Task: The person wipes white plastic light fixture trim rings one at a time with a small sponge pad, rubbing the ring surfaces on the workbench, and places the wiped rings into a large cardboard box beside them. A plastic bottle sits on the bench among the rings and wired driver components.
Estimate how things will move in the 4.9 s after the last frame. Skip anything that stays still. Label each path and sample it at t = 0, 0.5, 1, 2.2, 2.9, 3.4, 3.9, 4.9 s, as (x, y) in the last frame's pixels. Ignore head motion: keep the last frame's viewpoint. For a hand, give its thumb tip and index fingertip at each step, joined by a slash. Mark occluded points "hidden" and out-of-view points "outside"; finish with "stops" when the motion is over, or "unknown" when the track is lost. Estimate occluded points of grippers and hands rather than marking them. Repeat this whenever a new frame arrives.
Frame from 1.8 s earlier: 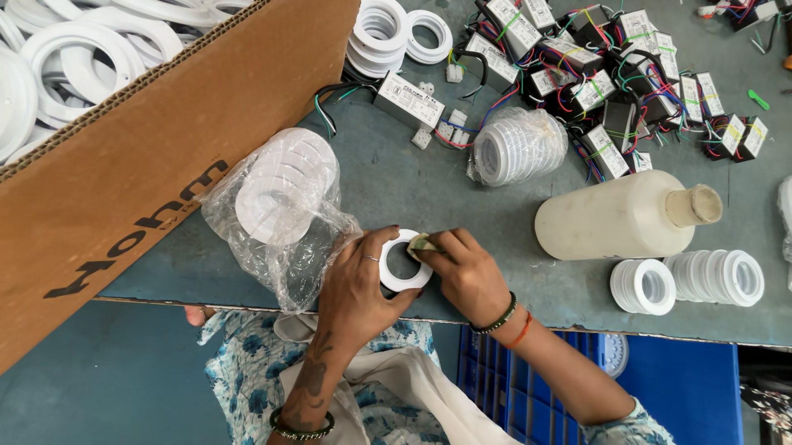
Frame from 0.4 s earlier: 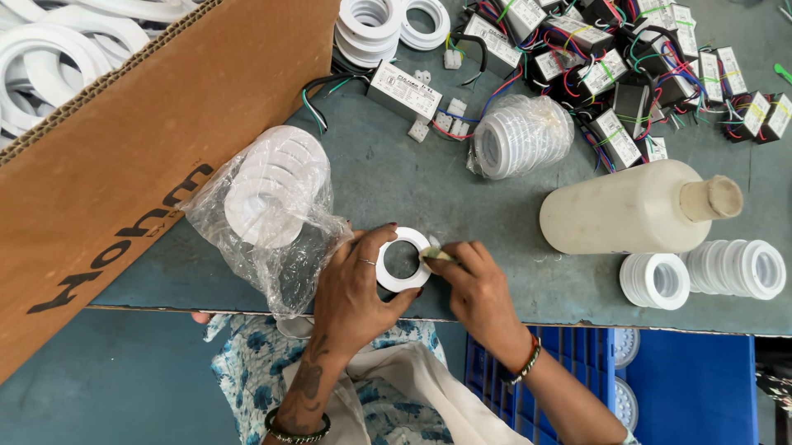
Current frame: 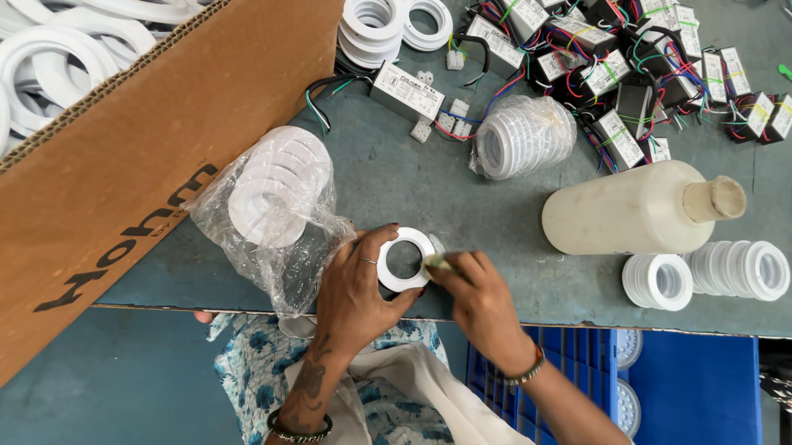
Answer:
white plastic trim ring: (405, 260) (419, 261) (417, 258) (420, 260) (422, 256) (418, 257) (420, 267) (420, 266)
green and yellow wiping cloth: (434, 263) (442, 239) (440, 233) (463, 243) (467, 272) (468, 248) (432, 232) (457, 267)
left hand: (420, 290)/(397, 228) (431, 288)/(409, 229) (428, 285)/(408, 227) (436, 290)/(409, 225) (431, 287)/(413, 225) (438, 289)/(400, 215) (432, 299)/(405, 224) (432, 298)/(403, 225)
right hand: (463, 295)/(431, 266) (467, 266)/(437, 242) (459, 263)/(433, 237) (450, 250)/(452, 234) (460, 279)/(458, 264) (454, 255)/(457, 244) (435, 243)/(423, 227) (452, 271)/(445, 257)

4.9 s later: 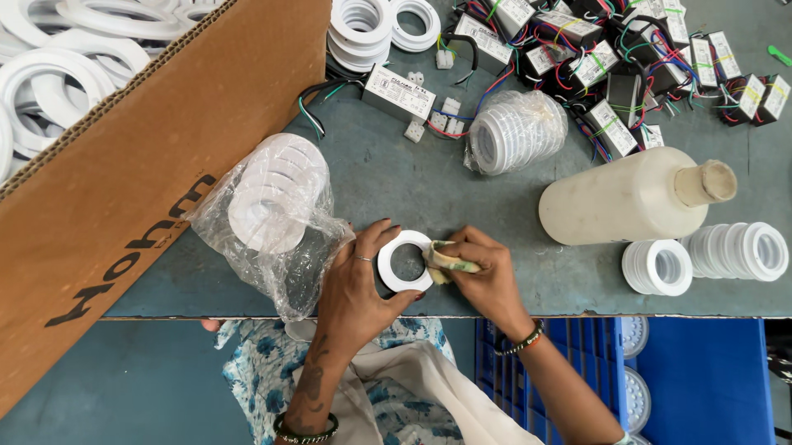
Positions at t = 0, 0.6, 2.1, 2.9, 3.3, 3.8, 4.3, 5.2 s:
green and yellow wiping cloth: (447, 261) (419, 218) (433, 247) (483, 220) (437, 266) (435, 257) (437, 265) (481, 214)
left hand: (421, 294)/(388, 220) (418, 291)/(374, 205) (421, 288)/(391, 235) (417, 292)/(390, 225) (412, 294)/(389, 230) (412, 295)/(390, 233) (414, 294)/(392, 232) (411, 289)/(393, 225)
right hand: (442, 266)/(434, 251) (410, 228)/(406, 216) (429, 251)/(427, 237) (470, 221)/(473, 216) (435, 268)/(432, 254) (434, 260)/(433, 252) (437, 264)/(436, 258) (467, 212)/(472, 210)

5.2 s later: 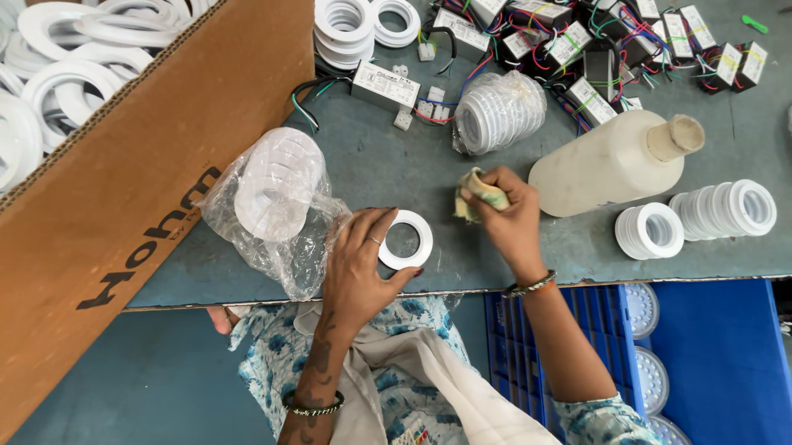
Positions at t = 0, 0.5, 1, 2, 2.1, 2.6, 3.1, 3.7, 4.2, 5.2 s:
green and yellow wiping cloth: (479, 195) (473, 227) (432, 234) (442, 256) (443, 259) (437, 241) (421, 225) (415, 219) (444, 246) (425, 228)
left hand: (416, 272)/(394, 211) (414, 280)/(389, 208) (414, 279)/(387, 221) (419, 283)/(370, 202) (418, 284)/(371, 204) (419, 283)/(374, 208) (420, 280)/(379, 212) (417, 280)/(379, 211) (416, 283)/(387, 217) (423, 287)/(394, 225)
right hand: (464, 195)/(469, 192) (458, 228)/(463, 224) (426, 239)/(424, 227) (432, 261)/(431, 247) (433, 261)/(429, 250) (426, 249)/(427, 237) (413, 234)/(414, 222) (410, 228)/(409, 214) (432, 251)/(430, 239) (418, 236)/(413, 222)

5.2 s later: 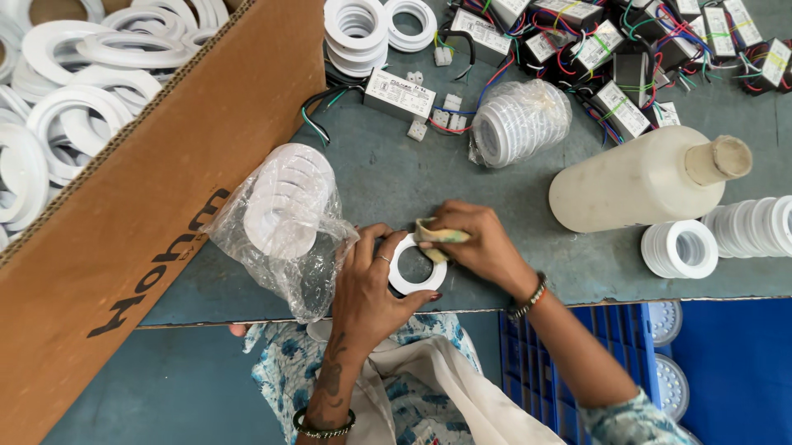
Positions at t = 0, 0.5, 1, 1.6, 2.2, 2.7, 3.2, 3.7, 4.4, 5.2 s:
white plastic trim ring: (416, 265) (426, 266) (429, 265) (421, 266) (426, 262) (425, 262) (427, 261) (418, 263) (417, 267) (387, 288)
green and yellow wiping cloth: (436, 237) (454, 247) (460, 248) (418, 262) (458, 272) (440, 237) (466, 298) (553, 179) (484, 231) (484, 231)
left hand: (432, 297)/(404, 235) (430, 300)/(396, 217) (437, 305)/(415, 238) (432, 303)/(405, 234) (433, 299)/(410, 236) (433, 295)/(408, 232) (428, 289)/(408, 229) (427, 287)/(390, 235) (430, 292)/(388, 237) (382, 305)/(363, 241)
right hand: (428, 245)/(423, 231) (441, 250)/(447, 235) (444, 253)/(447, 241) (417, 272)/(403, 258) (458, 279)/(441, 269) (435, 244)/(428, 224) (453, 300)/(448, 285) (559, 220)/(550, 192) (467, 265)/(451, 239) (425, 311)/(389, 248)

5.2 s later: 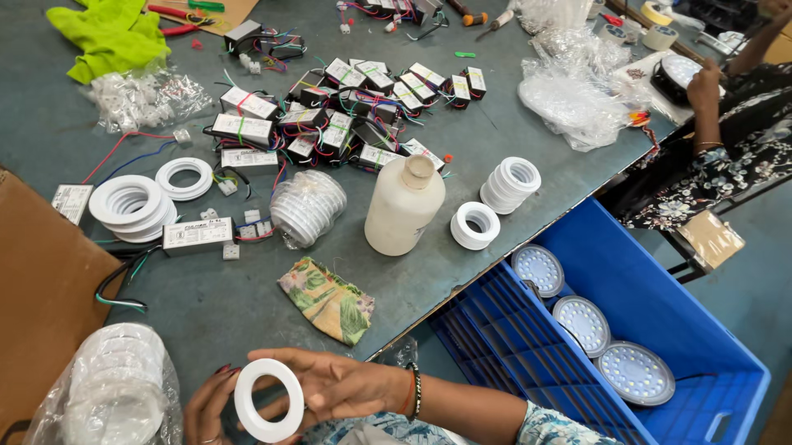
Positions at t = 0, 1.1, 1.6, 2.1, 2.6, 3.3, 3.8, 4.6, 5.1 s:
white plastic trim ring: (269, 399) (482, 218) stops
green and yellow wiping cloth: (327, 299) (327, 299) (327, 299) (327, 299) (327, 299) (327, 299) (321, 302) (347, 290) (336, 351)
white plastic trim ring: hidden hidden hidden hidden hidden (126, 394) (125, 426) (272, 348) (277, 341)
left hand: (293, 418)/(238, 371) (291, 407)/(256, 370) (288, 405)/(259, 373) (289, 403)/(263, 373) (297, 383)/(289, 375) (187, 393)/(160, 398) (178, 425)/(157, 420) (317, 337)/(290, 323) (324, 340)/(317, 334)
right hand: (309, 396)/(260, 361) (488, 240)/(468, 201) (484, 242)/(466, 204) (495, 240)/(479, 184) (391, 292)/(376, 269) (346, 286)/(341, 278) (349, 284)/(346, 271) (372, 258)/(362, 265) (357, 295)/(349, 307)

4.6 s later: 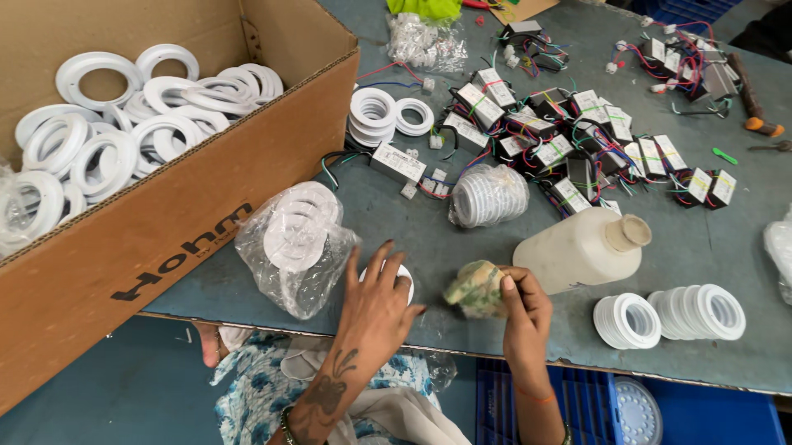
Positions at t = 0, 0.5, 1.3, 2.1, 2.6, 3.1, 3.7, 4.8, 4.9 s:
green and yellow wiping cloth: (479, 289) (441, 328) (438, 320) (429, 312) (423, 316) (446, 279) (417, 288) (415, 300) (415, 301)
left hand: (421, 305)/(409, 278) (427, 312)/(423, 302) (417, 291)/(423, 288) (414, 304)/(420, 300) (405, 295)/(413, 298) (407, 320)/(380, 271) (408, 324)/(391, 263) (393, 332)/(392, 260) (401, 337)/(389, 261)
right hand: (506, 278)/(493, 277) (473, 299)/(459, 302) (462, 313)/(447, 314) (448, 307)/(442, 296) (438, 311)/(434, 301) (455, 287)/(458, 284) (432, 313)/(426, 309) (436, 328)/(430, 323) (435, 331)/(426, 324)

